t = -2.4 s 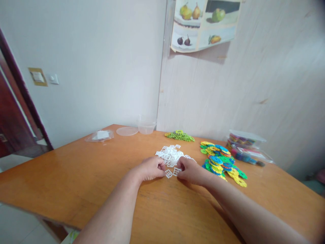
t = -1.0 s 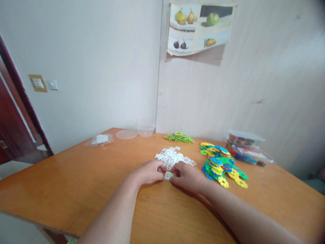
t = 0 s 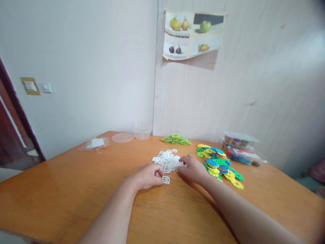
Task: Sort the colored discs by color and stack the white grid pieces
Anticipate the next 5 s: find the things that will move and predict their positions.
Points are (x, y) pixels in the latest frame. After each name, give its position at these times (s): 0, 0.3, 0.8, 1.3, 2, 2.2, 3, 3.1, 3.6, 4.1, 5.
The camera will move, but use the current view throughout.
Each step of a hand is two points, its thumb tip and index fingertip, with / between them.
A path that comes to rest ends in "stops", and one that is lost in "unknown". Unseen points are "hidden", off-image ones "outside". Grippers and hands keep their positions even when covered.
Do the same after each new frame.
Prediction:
white grid piece: (179, 165) (179, 166) (166, 177) (167, 180) hidden hidden hidden hidden hidden hidden hidden
white grid piece: hidden hidden hidden hidden (180, 167) (178, 169) (179, 168) (178, 167) (169, 166) (169, 168) (166, 179)
left hand: (163, 183)/(163, 178) (164, 183)/(163, 179) (160, 184)/(162, 178) (162, 186)/(163, 177) (164, 185)/(163, 179) (164, 185)/(163, 179) (165, 185)/(163, 179) (167, 184)/(164, 178) (165, 165)/(163, 169) (168, 166)/(165, 171) (161, 185)/(164, 180)
right hand: (180, 168)/(180, 163) (180, 170)/(180, 164) (170, 184)/(169, 177) (171, 181)/(169, 174) (183, 171)/(182, 166) (180, 173)/(179, 168) (180, 171)/(181, 166) (179, 172)/(178, 165) (170, 173)/(169, 164) (169, 172)/(171, 168) (171, 183)/(172, 182)

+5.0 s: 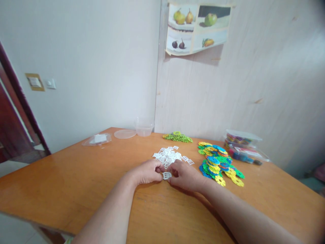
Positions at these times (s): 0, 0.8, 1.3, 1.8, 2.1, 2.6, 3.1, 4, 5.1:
white grid piece: hidden hidden (181, 169) (181, 168) (181, 167) (174, 169) (168, 166) (167, 169) (168, 175)
left hand: (162, 180)/(165, 176) (164, 182)/(164, 175) (163, 182)/(164, 173) (165, 180)/(164, 174) (165, 180)/(165, 175) (165, 182)/(165, 174) (169, 164)/(164, 168) (168, 163)/(166, 158) (163, 182)/(165, 174)
right hand: (172, 179)/(173, 178) (173, 180)/(174, 178) (186, 157)/(184, 158) (185, 172)/(186, 167) (186, 172)/(187, 170) (179, 173)/(178, 170) (171, 168)/(174, 169) (173, 174)/(168, 172) (174, 180)/(174, 178)

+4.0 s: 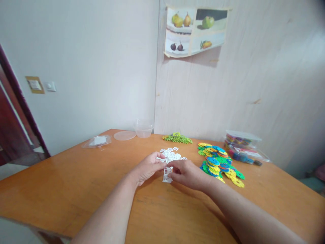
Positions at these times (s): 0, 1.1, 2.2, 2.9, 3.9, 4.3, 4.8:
white grid piece: hidden hidden (180, 169) (178, 172) (171, 167) (167, 167) (168, 175)
left hand: (168, 164)/(166, 160) (163, 183)/(165, 175) (165, 182)/(166, 175) (165, 183)/(165, 175) (168, 173)/(167, 171) (166, 165)/(163, 169) (164, 164)/(161, 168)
right hand: (173, 176)/(168, 173) (174, 181)/(174, 180) (189, 163)/(188, 162) (181, 172)/(183, 170) (176, 168)/(178, 167) (168, 173)/(171, 170) (172, 179)/(169, 173)

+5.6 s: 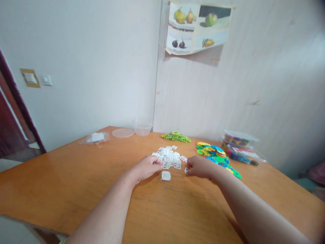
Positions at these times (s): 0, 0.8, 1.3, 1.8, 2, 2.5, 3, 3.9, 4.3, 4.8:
white grid piece: (187, 171) (184, 166) (167, 163) (166, 171) (165, 174) (166, 174) (165, 173) hidden hidden hidden
left hand: (163, 169)/(162, 170) (164, 163)/(162, 166) (166, 163)/(164, 167) (162, 165)/(163, 166) (163, 168)/(163, 167) (163, 170)/(163, 167) (161, 169)/(164, 167) (160, 179)/(163, 172) stops
right hand: (189, 174)/(190, 172) (187, 164)/(184, 165) (172, 165)/(169, 161) (169, 175)/(166, 171) (168, 180)/(167, 177) (170, 177)/(169, 176) (171, 173)/(170, 169) (177, 176)/(175, 177) (178, 175)/(175, 176) (193, 175)/(193, 179)

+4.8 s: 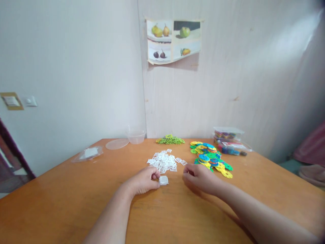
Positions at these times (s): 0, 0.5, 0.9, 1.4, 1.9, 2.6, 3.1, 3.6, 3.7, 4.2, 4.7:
white grid piece: hidden hidden hidden hidden hidden (162, 159) (179, 170) (181, 175) hidden hidden hidden
left hand: (158, 186)/(160, 181) (167, 185)/(167, 181) (174, 183)/(172, 181) (169, 177)/(170, 173) (161, 158)/(159, 157) (163, 161)/(161, 158) (180, 172)/(180, 169) (172, 165)/(172, 165) (164, 162)/(165, 163) (162, 163)/(160, 160) (161, 163)/(161, 161)
right hand: (189, 175)/(188, 179) (196, 177)/(195, 180) (193, 178)/(191, 180) (195, 175)/(191, 174) (194, 177)/(191, 177) stops

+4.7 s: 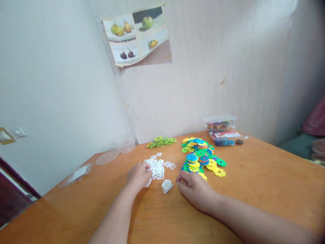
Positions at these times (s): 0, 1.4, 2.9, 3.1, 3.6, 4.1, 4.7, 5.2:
white grid piece: (149, 170) (171, 180) (167, 183) hidden hidden hidden hidden hidden
left hand: (149, 172)/(149, 169) (170, 178)/(171, 176) (168, 192)/(165, 189) (166, 190)/(166, 187) (171, 190)/(169, 188) (170, 189)/(169, 187) (168, 189)/(168, 185) (171, 186)/(166, 182)
right hand: (182, 185)/(179, 186) (175, 186)/(173, 180) (178, 183)/(175, 178) stops

